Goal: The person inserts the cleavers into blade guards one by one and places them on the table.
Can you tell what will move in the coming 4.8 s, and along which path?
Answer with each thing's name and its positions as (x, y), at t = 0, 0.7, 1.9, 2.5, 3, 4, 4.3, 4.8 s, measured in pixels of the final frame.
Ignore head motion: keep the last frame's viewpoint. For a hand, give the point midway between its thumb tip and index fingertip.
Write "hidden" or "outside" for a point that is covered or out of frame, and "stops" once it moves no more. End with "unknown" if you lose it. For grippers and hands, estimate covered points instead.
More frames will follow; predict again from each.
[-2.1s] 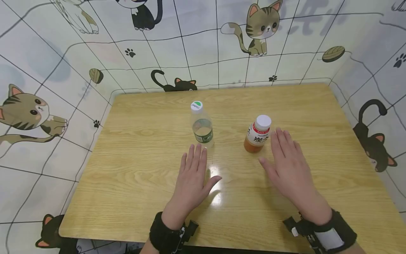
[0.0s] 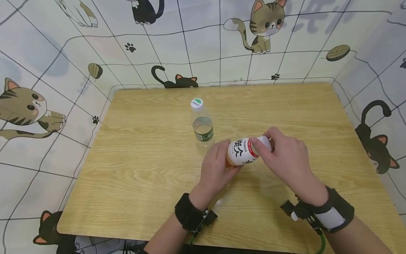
left hand: (240, 153) (238, 159) (235, 158) (236, 160) (237, 162) (234, 157) stops

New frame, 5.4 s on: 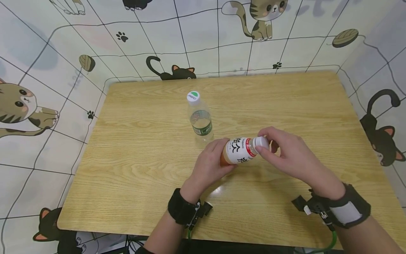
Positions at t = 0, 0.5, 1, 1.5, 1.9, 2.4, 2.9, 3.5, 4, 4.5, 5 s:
tea bottle with white and red label: (239, 150) (239, 149) (240, 149) (242, 150) (241, 149) (242, 148) (243, 143) (246, 135) (250, 130) (253, 127) (254, 126)
plain white bottle cap: (262, 144) (262, 143) (263, 145) (266, 144) (266, 143) (269, 142) (277, 145) (271, 157) (267, 167) stops
left hand: (236, 154) (236, 153) (238, 153) (238, 152) (238, 152) (239, 152) (242, 147) (248, 140) (254, 132) (257, 130) (258, 129)
right hand: (260, 145) (260, 144) (262, 146) (264, 140) (264, 143) (266, 143) (275, 144) (271, 158) (269, 167) (268, 171) (266, 171)

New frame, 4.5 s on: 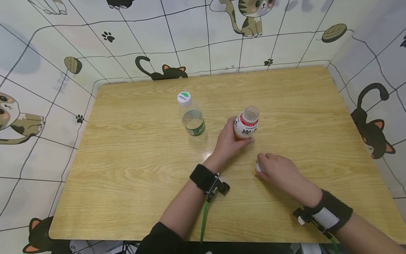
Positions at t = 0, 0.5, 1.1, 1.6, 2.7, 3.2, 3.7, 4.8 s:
clear water bottle with green label: (193, 121) (193, 121) (193, 121) (193, 121) (193, 121) (191, 120) (197, 120) (209, 134)
white bottle cap with green logo: (184, 98) (184, 98) (184, 98) (184, 98) (184, 98) (184, 98) (202, 99) (239, 123)
left hand: (250, 128) (251, 127) (250, 127) (240, 136) (190, 129) (198, 122) (201, 123) (204, 137)
right hand: (262, 169) (260, 169) (259, 169) (261, 162) (224, 132) (216, 118) (220, 112) (241, 122)

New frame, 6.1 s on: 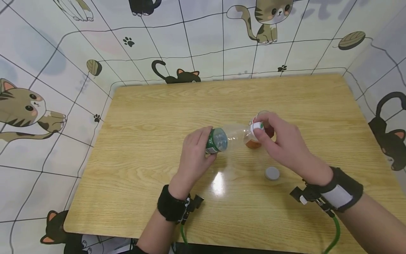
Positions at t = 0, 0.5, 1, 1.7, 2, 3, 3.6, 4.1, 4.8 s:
white bottle cap with green logo: (258, 128) (258, 127) (258, 130) (257, 134) (259, 133) (260, 134) stops
right hand: (257, 127) (258, 126) (257, 131) (255, 135) (258, 131) (260, 134) stops

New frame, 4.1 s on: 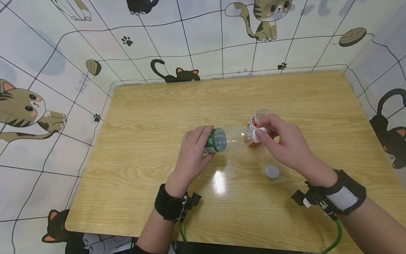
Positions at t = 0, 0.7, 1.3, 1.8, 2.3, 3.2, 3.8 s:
clear water bottle with green label: (223, 140) (223, 140) (221, 137) (219, 135) (213, 133) (208, 128) (206, 129)
white bottle cap with green logo: (261, 133) (261, 132) (260, 133) (256, 137) (247, 146) (237, 164) (233, 170)
right hand: (261, 130) (259, 133) (260, 132) (256, 139) (246, 148) (237, 166) (235, 174)

